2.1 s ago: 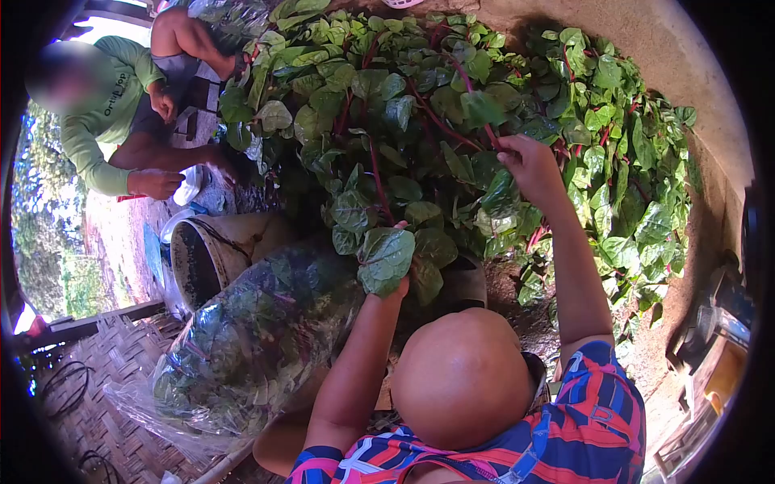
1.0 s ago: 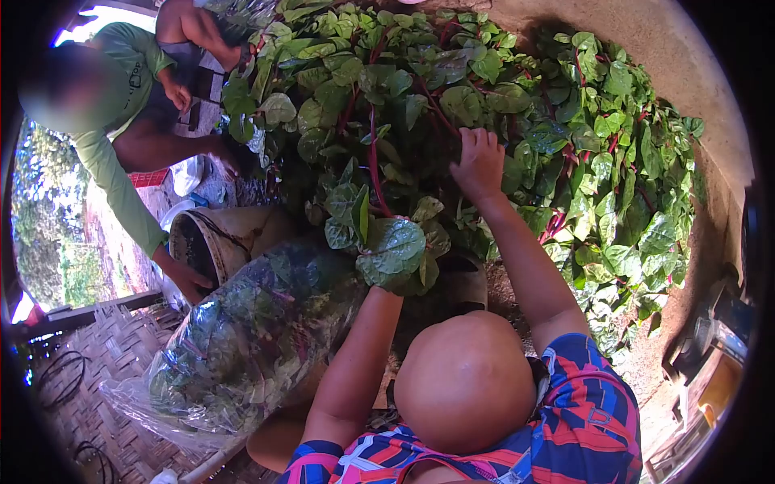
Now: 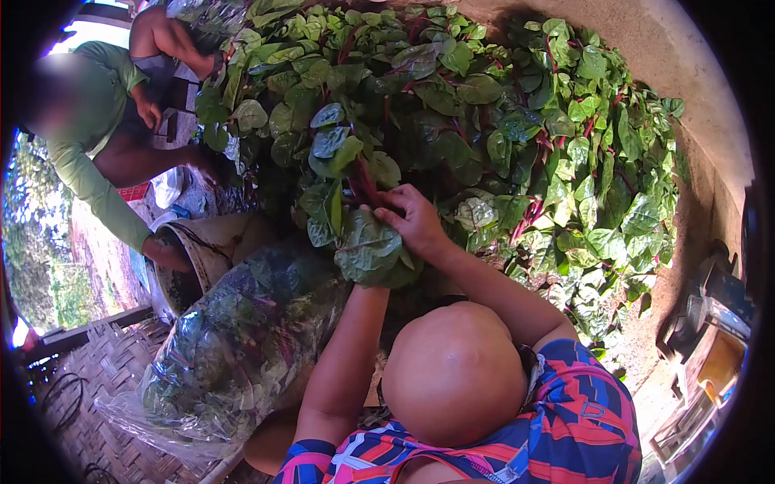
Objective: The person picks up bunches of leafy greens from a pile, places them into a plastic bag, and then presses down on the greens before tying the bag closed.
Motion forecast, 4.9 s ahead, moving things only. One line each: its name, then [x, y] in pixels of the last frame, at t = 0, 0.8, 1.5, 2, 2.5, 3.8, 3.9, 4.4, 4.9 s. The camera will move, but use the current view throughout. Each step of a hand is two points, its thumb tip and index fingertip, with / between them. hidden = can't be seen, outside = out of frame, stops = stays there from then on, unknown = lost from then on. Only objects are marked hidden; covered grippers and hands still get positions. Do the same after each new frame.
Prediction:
bunch of red-stemmed leafy greens: [361, 206] [344, 222] [349, 221] [349, 219] [348, 211] [142, 121] [90, 151] [123, 262] [197, 274]
left hand: [394, 221]/[388, 207] [341, 246]/[344, 229] [348, 241]/[356, 224] [354, 229]/[362, 218] [343, 232]/[360, 217] outside outside [171, 435]/[157, 434] [173, 433]/[163, 432]
right hand: [379, 215]/[381, 198] [393, 115]/[392, 114] [426, 185]/[432, 175] [379, 209]/[379, 198] [373, 208]/[379, 194] [160, 158]/[177, 144] [112, 192]/[130, 171] [150, 273]/[146, 260] [214, 257]/[213, 251]

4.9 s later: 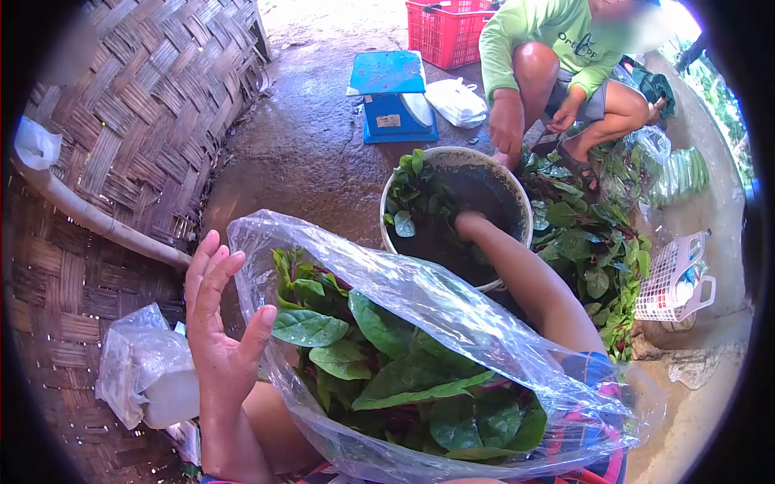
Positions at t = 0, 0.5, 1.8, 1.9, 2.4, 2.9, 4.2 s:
bunch of red-stemmed leafy greens: [424, 200] [451, 227] [500, 176] [499, 178] [497, 175] [503, 152] [324, 248]
clear plastic bag of greens: [418, 363] [414, 373] [419, 361] [417, 362] [422, 356] [426, 352] [431, 379]
left hand: [274, 310]/[238, 257] [266, 295]/[238, 244] [242, 282]/[248, 252] [241, 283]/[246, 254] [246, 282]/[250, 252] [249, 279]/[251, 250] [268, 238]/[277, 222]
right hand: [461, 236]/[460, 228] [466, 230]/[466, 219] [548, 179]/[544, 168] [548, 181]/[545, 168] [559, 188]/[555, 173] [573, 185]/[571, 167] [439, 323]/[457, 271]

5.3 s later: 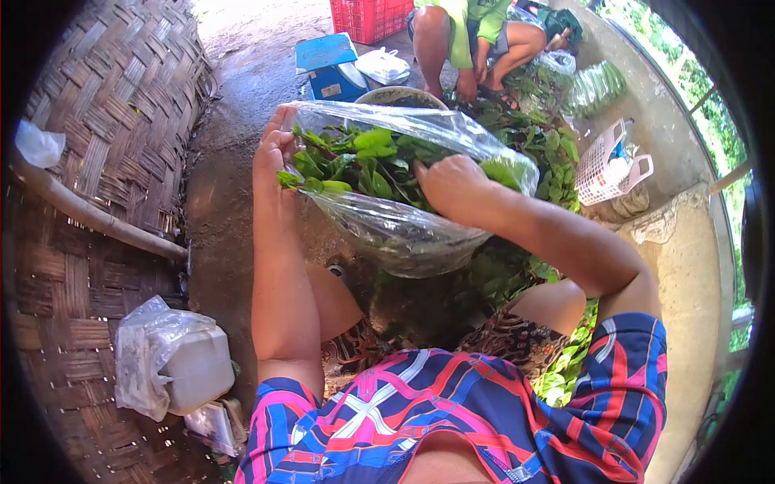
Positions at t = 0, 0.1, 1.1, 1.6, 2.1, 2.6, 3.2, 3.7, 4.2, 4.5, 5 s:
clear plastic bag of greens: [412, 194] [409, 194] [365, 199] [361, 196] [415, 207] stops
bunch of red-stemmed leafy greens: hidden hidden hidden hidden hidden [589, 291] [536, 220] [531, 228] [535, 240] stops
left hand: [287, 132]/[285, 105] [287, 132]/[285, 104] [277, 144]/[276, 128] [255, 133]/[255, 127] [381, 73]/[361, 54] [580, 252]/[582, 244] [534, 238]/[534, 239] [528, 253]/[527, 254] [530, 266]/[529, 266] stops
right hand: [436, 192]/[428, 171] [436, 194]/[427, 172] [639, 205]/[626, 174] [566, 332]/[563, 335] [585, 311]/[582, 312] [586, 297]/[584, 300] [560, 245]/[565, 242] [581, 259]/[584, 257] [552, 318]/[557, 313] [552, 306]/[548, 306] [555, 298]/[551, 293]

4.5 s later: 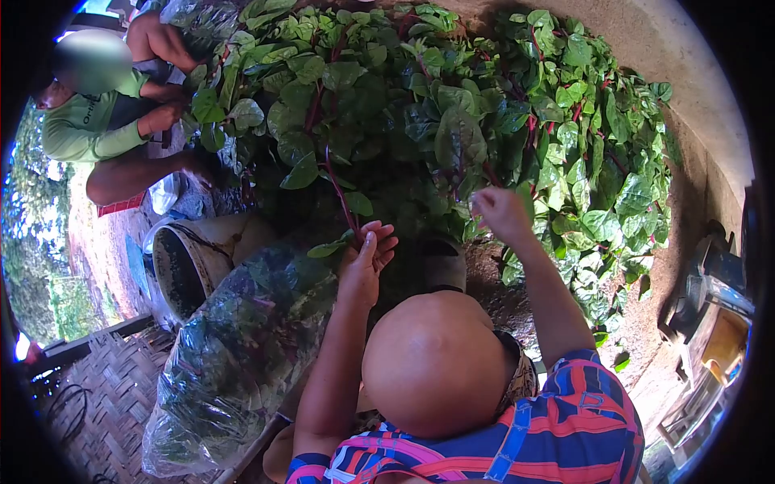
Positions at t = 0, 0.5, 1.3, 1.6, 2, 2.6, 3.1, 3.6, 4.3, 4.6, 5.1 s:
bunch of red-stemmed leafy greens: [337, 196] [333, 195] [335, 201] [335, 196] [337, 208] [303, 225] [334, 213] [356, 215] [367, 212] [368, 207] [368, 198]
left hand: [370, 233]/[377, 225] [370, 234]/[375, 225] [368, 238]/[373, 230] [366, 226]/[376, 220] [344, 213]/[361, 216] [333, 233]/[335, 240] [366, 221]/[371, 230] [374, 226]/[383, 224] [379, 224]/[386, 222] [374, 223]/[383, 219] [385, 217]/[390, 218]
right hand: [477, 197]/[474, 196] [468, 182]/[456, 181] [490, 157]/[496, 147] [424, 192]/[428, 181] [376, 246]/[375, 238] [385, 207]/[392, 202] [378, 243]/[384, 236] [500, 124]/[505, 129] [489, 138]/[482, 140] [494, 145]/[474, 142] [420, 200]/[399, 209]

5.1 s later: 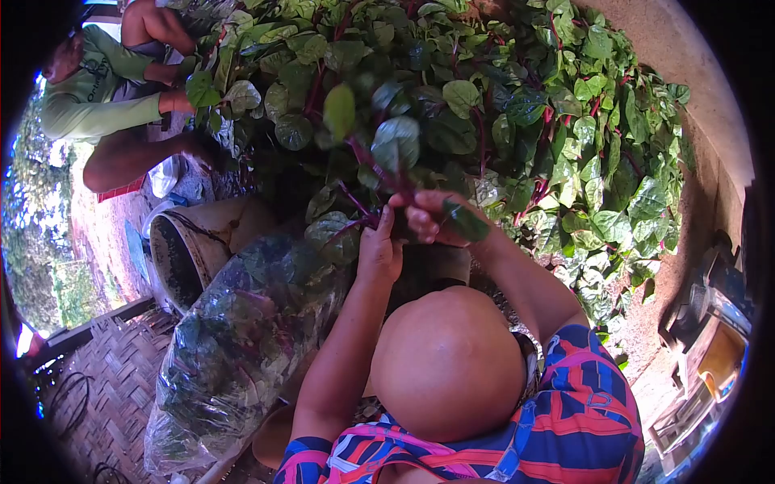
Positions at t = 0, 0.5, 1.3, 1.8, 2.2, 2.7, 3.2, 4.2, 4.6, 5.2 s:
left hand: [388, 208]/[393, 209] [385, 212]/[383, 213] [379, 210]/[378, 209] [378, 208]/[379, 205] [381, 207]/[380, 205] [378, 209]/[378, 208] [380, 203]/[381, 206] [379, 205]/[372, 201] [384, 205]/[376, 200] [390, 202]/[380, 199]
right hand: [426, 193]/[402, 202] [397, 222]/[399, 246] [478, 155]/[482, 150] [390, 233]/[388, 218] [462, 110]/[471, 108] [482, 110]/[485, 108] [403, 201]/[409, 192] [484, 120]/[488, 121] [488, 120]/[489, 115] [469, 114]/[475, 91]

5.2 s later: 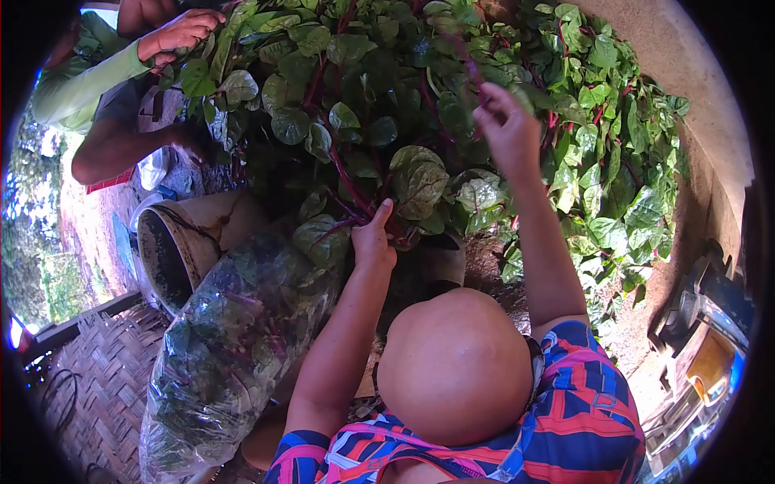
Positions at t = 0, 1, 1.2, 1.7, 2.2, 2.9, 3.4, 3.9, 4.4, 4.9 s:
green-stemmed leafy sprig: hidden hidden hidden hidden hidden [499, 89] [499, 89] [499, 89] [499, 89] [488, 64]
right hand: [477, 116]/[484, 93] [415, 175]/[412, 156] [436, 132]/[441, 116] [481, 116]/[486, 103] [524, 124]/[526, 109] [399, 215]/[397, 205] [483, 162]/[490, 152] [403, 202]/[405, 190] [450, 161]/[453, 159] [496, 95]/[505, 97]

